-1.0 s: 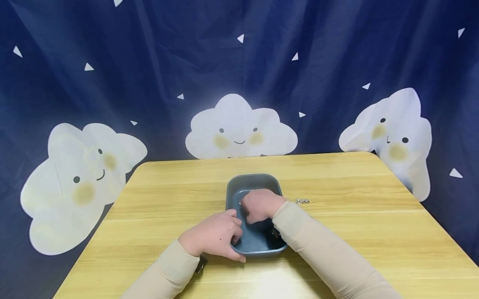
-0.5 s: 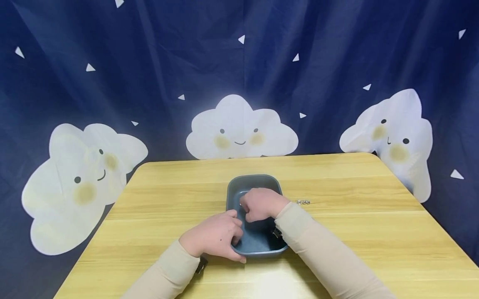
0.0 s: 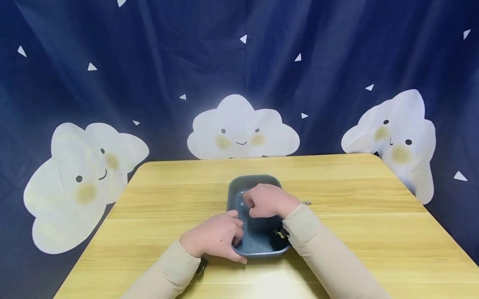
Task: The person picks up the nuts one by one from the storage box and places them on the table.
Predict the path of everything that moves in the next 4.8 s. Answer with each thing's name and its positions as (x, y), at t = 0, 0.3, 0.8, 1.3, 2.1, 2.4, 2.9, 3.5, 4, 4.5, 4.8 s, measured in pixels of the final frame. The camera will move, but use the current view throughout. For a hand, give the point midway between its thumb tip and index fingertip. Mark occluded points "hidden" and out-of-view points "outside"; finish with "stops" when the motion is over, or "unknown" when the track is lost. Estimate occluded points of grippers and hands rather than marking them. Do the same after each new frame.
right hand: (252, 210) (259, 206) (273, 200) (293, 195) (312, 198) (315, 201) (313, 202) (307, 196) (294, 192) (277, 194) (265, 197)

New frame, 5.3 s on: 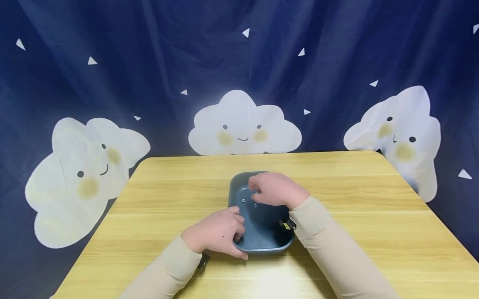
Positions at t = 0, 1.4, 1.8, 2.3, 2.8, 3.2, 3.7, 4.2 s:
small silver nut: (243, 200) hidden hidden hidden hidden hidden (268, 189) (285, 183)
right hand: (251, 195) (246, 205) (249, 207) (251, 210) (250, 204) (253, 199) (270, 191) (288, 184)

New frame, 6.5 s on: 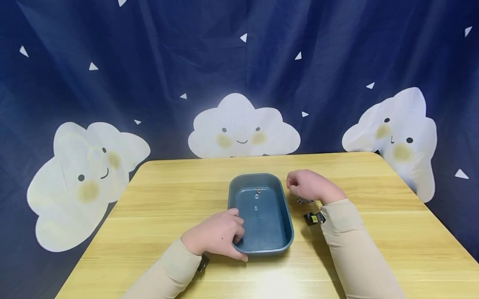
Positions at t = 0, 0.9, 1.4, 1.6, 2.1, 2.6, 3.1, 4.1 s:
right hand: (291, 188) (260, 192) (248, 198) (247, 203) (251, 211) (255, 213) (262, 212) (258, 211)

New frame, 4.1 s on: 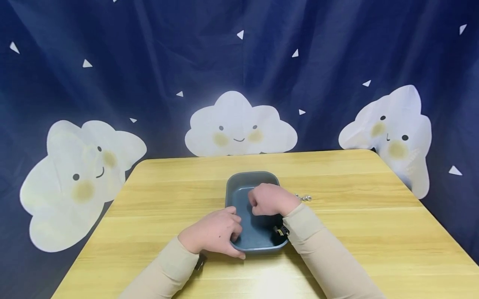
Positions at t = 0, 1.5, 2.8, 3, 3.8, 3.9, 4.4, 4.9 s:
small silver nut: (252, 207) (288, 182) (298, 193) (298, 193) (299, 194) (299, 194) hidden hidden
right hand: (256, 209) (292, 184) (301, 194) (301, 195) (296, 187) (295, 186) (283, 184) (265, 188)

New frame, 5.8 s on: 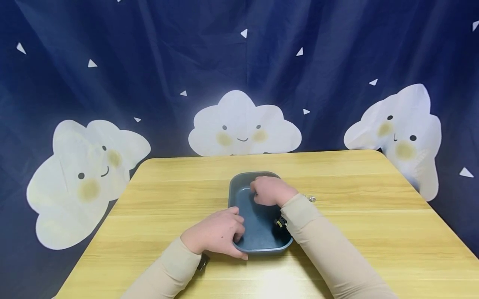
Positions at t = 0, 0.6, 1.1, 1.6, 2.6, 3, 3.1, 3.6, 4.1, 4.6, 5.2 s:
small silver nut: (256, 194) (256, 196) (256, 196) hidden hidden hidden hidden (260, 193) (276, 188) (295, 186) (303, 190)
right hand: (254, 196) (258, 198) (259, 198) (259, 199) (258, 200) (259, 200) (259, 199) (262, 194) (279, 189) (297, 187) (306, 191)

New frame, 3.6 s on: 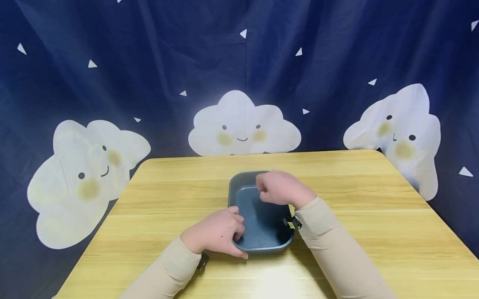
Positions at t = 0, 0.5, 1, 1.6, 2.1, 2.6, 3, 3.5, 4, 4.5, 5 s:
small silver nut: (260, 193) (275, 188) (294, 185) (302, 190) (305, 193) (305, 194) (305, 196) (305, 196) hidden hidden hidden
right hand: (262, 194) (278, 189) (296, 187) (305, 191) (309, 194) (308, 193) (303, 191) (298, 188) (289, 187) (270, 188) (259, 189)

